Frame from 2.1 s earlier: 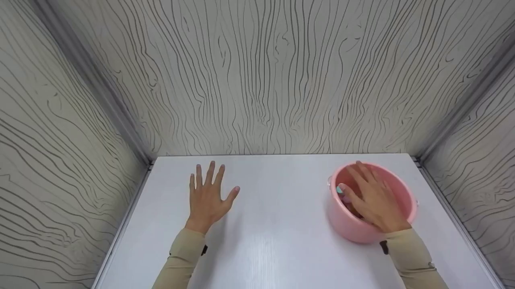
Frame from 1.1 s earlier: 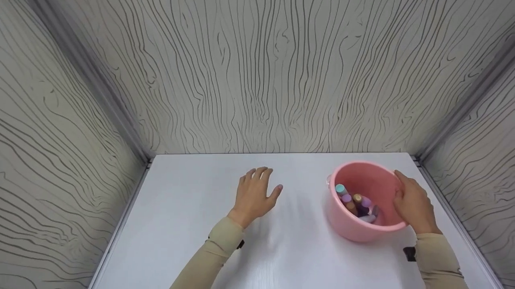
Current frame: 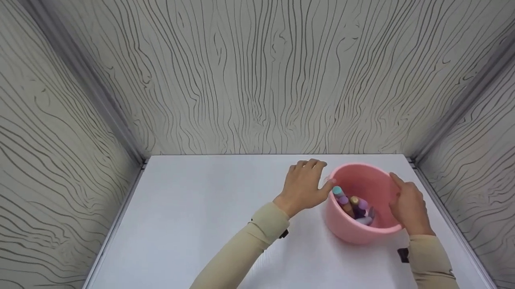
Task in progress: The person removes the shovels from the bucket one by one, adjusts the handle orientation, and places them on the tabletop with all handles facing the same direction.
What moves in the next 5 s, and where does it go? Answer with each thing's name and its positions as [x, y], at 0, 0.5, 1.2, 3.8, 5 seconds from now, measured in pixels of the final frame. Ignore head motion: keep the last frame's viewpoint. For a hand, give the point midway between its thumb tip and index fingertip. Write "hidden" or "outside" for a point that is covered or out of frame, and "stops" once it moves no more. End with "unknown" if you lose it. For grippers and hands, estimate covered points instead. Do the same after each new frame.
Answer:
purple shovel with pink handle: [362, 208] [362, 208] hidden [362, 193] [360, 188]
left hand: [336, 179] [351, 198] [377, 210] [363, 198] [360, 193]

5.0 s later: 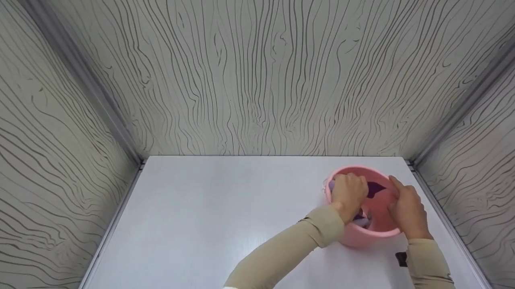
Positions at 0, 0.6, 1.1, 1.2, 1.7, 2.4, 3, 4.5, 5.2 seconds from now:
purple shovel with pink handle: [360, 191] [344, 189] [318, 192] [314, 194] [282, 199] [272, 203] [283, 216] [301, 222] [303, 223]
left hand: [360, 196] [351, 201] [326, 202] [322, 205] [292, 207] [281, 210] [294, 223] [311, 228] unknown

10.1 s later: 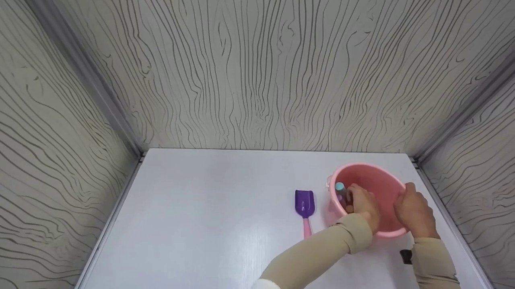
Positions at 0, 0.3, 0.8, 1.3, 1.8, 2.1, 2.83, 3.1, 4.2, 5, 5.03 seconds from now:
dark blue shovel with wooden handle: hidden hidden [358, 199] [360, 191] [354, 188] [347, 184] [331, 167] [316, 161] [294, 184] [284, 201] [284, 201]

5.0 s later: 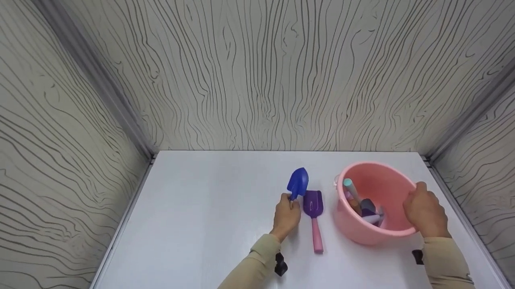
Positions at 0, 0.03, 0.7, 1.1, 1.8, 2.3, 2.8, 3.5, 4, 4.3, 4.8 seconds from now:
dark blue shovel with wooden handle: [291, 201] [291, 201] [289, 213] [292, 218] [293, 221] [294, 222] [292, 223] [289, 218] stops
left hand: [301, 206] [301, 206] [296, 215] [298, 220] [300, 225] [301, 227] [299, 225] [297, 220] [306, 205] [321, 193] [354, 185]

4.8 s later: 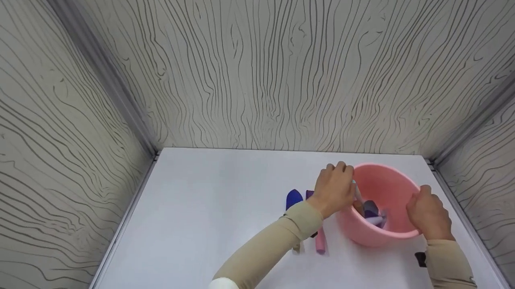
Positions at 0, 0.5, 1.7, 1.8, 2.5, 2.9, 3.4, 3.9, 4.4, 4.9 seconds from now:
left hand: [358, 186] [383, 201] [368, 217] [366, 216] [366, 212] [367, 205] [368, 205] [371, 204] [369, 206] [367, 201]

